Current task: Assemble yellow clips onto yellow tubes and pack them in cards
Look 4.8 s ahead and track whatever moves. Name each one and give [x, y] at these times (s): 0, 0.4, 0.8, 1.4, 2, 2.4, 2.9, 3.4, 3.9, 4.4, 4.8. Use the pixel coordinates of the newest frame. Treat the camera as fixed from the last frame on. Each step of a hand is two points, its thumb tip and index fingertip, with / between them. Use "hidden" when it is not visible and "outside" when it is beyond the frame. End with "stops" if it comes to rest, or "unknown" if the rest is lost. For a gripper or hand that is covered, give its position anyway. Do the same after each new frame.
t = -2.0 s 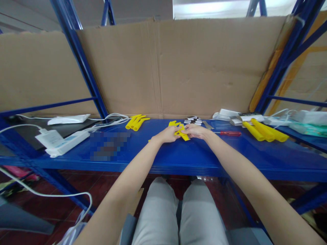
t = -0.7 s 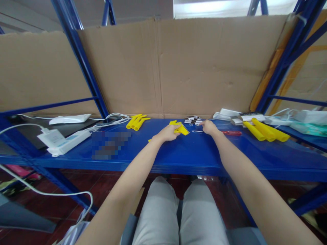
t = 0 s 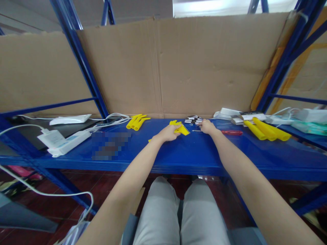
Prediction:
yellow plastic tube handle with flat head: [178, 131] [178, 131] [178, 131] [178, 130] [169, 132] [169, 137] stops
left hand: [180, 133]/[181, 126] [179, 133]/[182, 126] [180, 134]/[182, 126] [180, 133]/[181, 126] [177, 120]/[179, 120] [175, 126]/[177, 125] [177, 130]/[178, 127] stops
right hand: [200, 126]/[196, 126] [200, 125]/[197, 125] [200, 127]/[198, 128] [200, 124]/[197, 123] [189, 120]/[191, 121] [185, 122]/[186, 122] [180, 126]/[183, 127] [181, 127]/[183, 127] [182, 127]/[183, 126] stops

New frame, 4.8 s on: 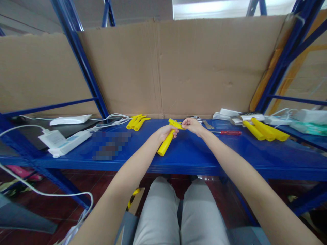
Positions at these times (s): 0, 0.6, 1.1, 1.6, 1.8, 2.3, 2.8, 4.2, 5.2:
right hand: [181, 127]/[183, 125] [182, 127]/[183, 128] [183, 126]/[184, 127] [183, 126]/[184, 127] [183, 127]/[184, 127] [184, 126]/[184, 127] [184, 126]/[185, 127] [182, 126]/[183, 124] [190, 120]/[189, 120]

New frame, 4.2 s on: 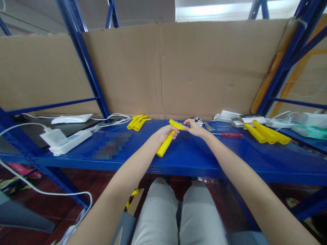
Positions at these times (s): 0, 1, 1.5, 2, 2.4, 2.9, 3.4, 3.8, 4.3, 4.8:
yellow plastic tube handle with flat head: [167, 140] [168, 138] [167, 136] [166, 135] [167, 135] [168, 138] [168, 138] [168, 138] [168, 137] [163, 128]
red-handled screwdriver: [224, 135] [224, 135] [224, 135] [217, 135] [209, 123] [207, 123] [207, 124] [206, 125] [204, 123] [202, 121]
left hand: [177, 132]/[179, 128] [176, 127]/[176, 125] [172, 125]/[172, 121] [171, 124]/[171, 121] [171, 125]/[170, 121] [174, 130]/[174, 127] [175, 130]/[175, 126] [175, 129]/[175, 126] [173, 129]/[175, 126] [169, 118]/[169, 121]
right hand: [183, 127]/[184, 125] [191, 121]/[190, 121] [217, 132]/[221, 133] [218, 136]/[221, 137] [213, 125]/[213, 124] [210, 124]/[209, 122] [209, 125]/[208, 123] [209, 125]/[208, 123] [208, 123]/[206, 124] [206, 122]/[206, 121]

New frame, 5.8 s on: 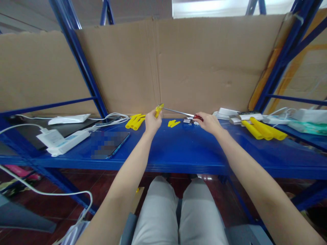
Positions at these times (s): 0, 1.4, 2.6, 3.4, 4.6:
right hand: [194, 117]/[194, 117] [192, 125]/[194, 122] stops

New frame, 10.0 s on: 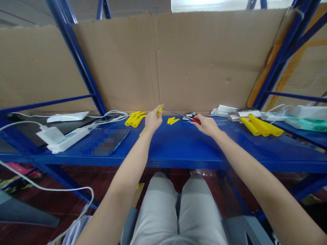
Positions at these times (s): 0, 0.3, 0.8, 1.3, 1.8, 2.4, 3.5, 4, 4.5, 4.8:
red-handled screwdriver: [188, 118] [188, 117] [188, 118] [187, 118] [188, 118] [187, 118] [187, 119] [187, 119] [193, 123] [197, 126]
right hand: [191, 122]/[193, 120] [191, 122]/[193, 121] [192, 122]/[193, 120] [191, 122]/[193, 121] [190, 123]/[192, 119] [190, 122]/[192, 121] [190, 124]/[192, 123] [190, 124]/[191, 124] [196, 127]/[196, 126] [200, 128]/[201, 128]

